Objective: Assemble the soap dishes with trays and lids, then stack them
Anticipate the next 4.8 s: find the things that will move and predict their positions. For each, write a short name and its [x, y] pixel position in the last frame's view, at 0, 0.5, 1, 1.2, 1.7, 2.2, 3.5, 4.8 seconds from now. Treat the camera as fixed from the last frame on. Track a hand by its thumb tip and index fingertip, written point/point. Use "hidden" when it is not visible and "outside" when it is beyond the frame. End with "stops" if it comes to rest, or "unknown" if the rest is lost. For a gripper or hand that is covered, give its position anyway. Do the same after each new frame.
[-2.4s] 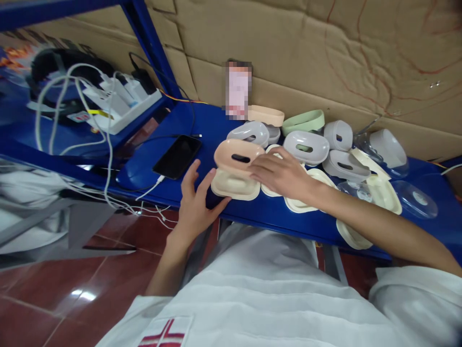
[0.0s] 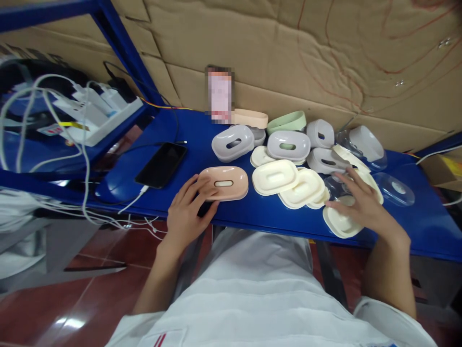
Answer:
peach soap dish: [224, 183] [223, 183] [224, 183] [221, 186] [221, 186] [219, 189] [213, 167] [205, 146]
clear lid with sticker: [339, 189] [339, 187] [273, 185] [220, 184] [221, 183] [219, 185] [212, 163] [204, 141]
gray soap dish: [289, 146] [289, 146] [289, 146] [289, 146] [289, 146] [289, 146] [280, 142] [287, 134]
left hand: [215, 200]/[218, 190] [215, 201]/[219, 190] [214, 200]/[215, 189] [213, 203]/[202, 180] [215, 202]/[212, 182] [218, 205]/[208, 188] [213, 181]/[215, 164] [261, 208]/[266, 189]
right hand: [327, 202]/[332, 175] [329, 197]/[336, 174] [273, 211]/[275, 175] [210, 205]/[216, 172] [203, 202]/[208, 169] [214, 208]/[205, 180] [279, 157]/[272, 148] [297, 152]/[292, 140]

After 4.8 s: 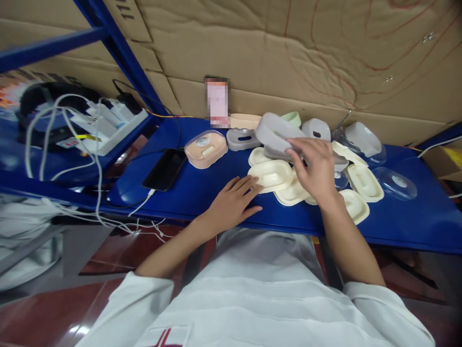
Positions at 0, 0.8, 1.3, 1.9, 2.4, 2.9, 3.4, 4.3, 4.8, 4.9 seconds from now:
gray soap dish: [280, 133] [238, 192] [238, 195] [240, 200] [241, 200] [240, 199] [237, 200] [220, 190] [207, 170] [207, 170]
clear lid with sticker: [341, 179] [341, 179] [341, 179] [332, 181] [334, 172] [317, 175] [237, 193] [220, 185] [208, 165] [208, 165]
cream oval tray: [292, 192] [292, 192] [292, 192] [292, 192] [292, 192] [292, 192] [292, 192] [275, 182] [261, 186] [259, 186]
left hand: [260, 206]/[265, 188] [226, 211]/[230, 204] [227, 211]/[230, 205] [228, 218]/[228, 213] [228, 217]/[228, 212] [228, 216]/[228, 211] [230, 216]/[222, 190] [210, 206]/[206, 188] [241, 204]/[246, 186] [252, 217]/[258, 199]
right hand: [291, 150]/[286, 139] [249, 210]/[234, 209] [298, 196]/[296, 181] [329, 178]/[326, 173] [331, 174]/[333, 164] [313, 185]/[313, 167] [250, 209]/[234, 191] [265, 201]/[252, 182] [270, 200]/[259, 190] [274, 182]/[263, 172]

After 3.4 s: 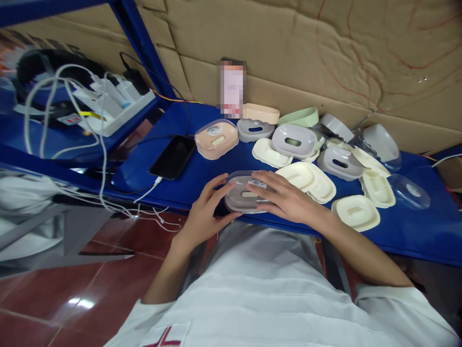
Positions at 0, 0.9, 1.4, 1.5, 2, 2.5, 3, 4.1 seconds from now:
gray soap dish: [247, 196] [231, 184] [224, 156] stops
clear lid with sticker: [248, 188] [232, 179] [223, 152] stops
gray soap dish: [294, 141] [294, 141] [294, 141] [294, 141] [282, 163] [261, 188] stops
cream oval tray: [295, 177] [295, 181] [272, 183] [270, 183] [260, 193] hidden hidden hidden
clear lid with sticker: hidden hidden hidden hidden hidden hidden [259, 128] [277, 158]
left hand: [239, 212]/[235, 184] [219, 199]/[217, 180] [253, 201]/[261, 183] [262, 214]/[269, 197] [251, 207]/[255, 194] [252, 207]/[258, 198] stops
right hand: [260, 206]/[246, 186] [277, 199]/[266, 179] [282, 199]/[271, 188] [287, 181]/[277, 168] [295, 174]/[286, 164] [272, 208]/[258, 199] [268, 132]/[260, 117] [281, 161]/[283, 149]

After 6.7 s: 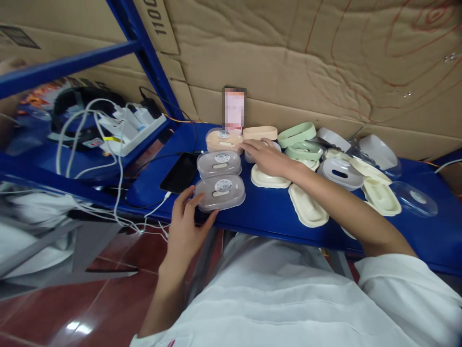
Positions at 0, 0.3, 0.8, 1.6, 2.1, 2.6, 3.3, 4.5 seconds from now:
gray soap dish: [341, 173] [341, 173] [341, 173] [338, 174] [277, 208] [271, 209] [271, 209] [272, 204]
cream oval tray: [270, 177] [270, 177] [272, 182] [286, 206] [273, 225] hidden hidden hidden
cream oval tray: [308, 205] [308, 205] [321, 205] [315, 192] stops
left hand: [215, 210]/[204, 193] [237, 215]/[247, 206] [265, 196]/[273, 190] [271, 218]/[282, 218] [265, 228]/[272, 215] [265, 230]/[267, 221] [264, 227]/[263, 222] [262, 224]/[266, 216]
right hand: [257, 157]/[235, 147] [301, 183]/[285, 176] [319, 230]/[309, 218] [342, 186]/[339, 178] [290, 231]/[277, 221] [283, 231]/[268, 224] [287, 223]/[278, 199] [306, 154]/[307, 145]

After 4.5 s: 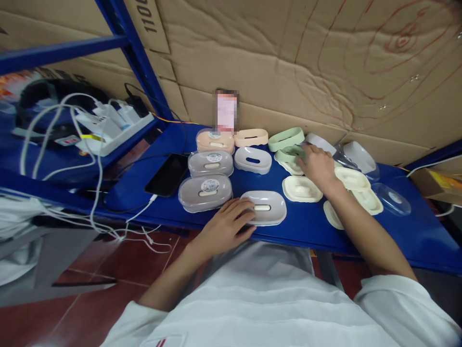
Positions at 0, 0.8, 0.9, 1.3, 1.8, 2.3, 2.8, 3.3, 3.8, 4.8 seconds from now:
gray soap dish: [263, 207] [262, 209] [263, 208] [263, 212] [262, 213] [234, 144] [219, 135] [226, 136] [217, 135] [217, 135]
clear lid with sticker: [312, 152] [309, 161] [301, 174] [264, 208] [263, 208] [234, 138] [218, 130] [227, 131] [217, 129] [217, 129]
gray soap dish: [253, 160] [253, 160] [253, 160] [253, 160] [253, 160] [253, 160] [253, 160] [253, 160] [253, 160] [253, 209]
cream oval tray: [302, 189] [302, 189] [302, 189] [302, 189] [302, 189] [302, 189] [302, 189] [302, 189] [302, 189] [303, 201]
left hand: [253, 227]/[257, 218] [252, 227]/[255, 217] [252, 227]/[256, 211] [254, 231]/[254, 195] [255, 230]/[255, 200] [247, 220]/[250, 216] [252, 226]/[248, 226] [252, 223]/[249, 225] [251, 225]/[250, 226] [254, 227]/[258, 223]
right hand: [295, 158]/[296, 149] [303, 169]/[306, 156] [304, 186]/[302, 165] [281, 231]/[266, 211] [274, 234]/[263, 214] [243, 163]/[235, 137] [227, 147]/[220, 123] [241, 154]/[241, 132] [241, 141]/[232, 126] [309, 209]/[301, 198]

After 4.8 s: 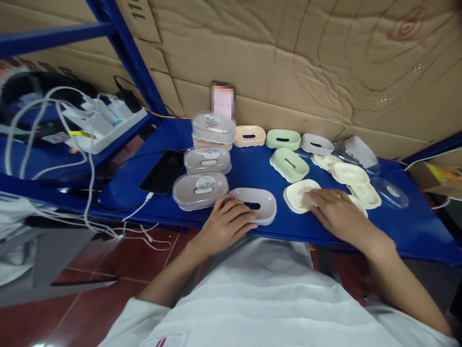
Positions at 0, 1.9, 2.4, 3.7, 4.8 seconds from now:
gray soap dish: [252, 205] [266, 201] [270, 204] [246, 150] [210, 152]
clear lid with sticker: [390, 193] [394, 201] [309, 194] [247, 144] [210, 144]
green soap dish on cream tray: [289, 164] [289, 164] [289, 164] hidden [269, 188]
left hand: [254, 223]/[257, 218] [256, 219]/[263, 211] [259, 222]/[259, 189] [256, 216]/[254, 216] [259, 218]/[268, 197]
right hand: [308, 204]/[300, 193] [377, 215]/[402, 199] [326, 217]/[328, 194] [261, 171]/[257, 141] [264, 161]/[254, 153]

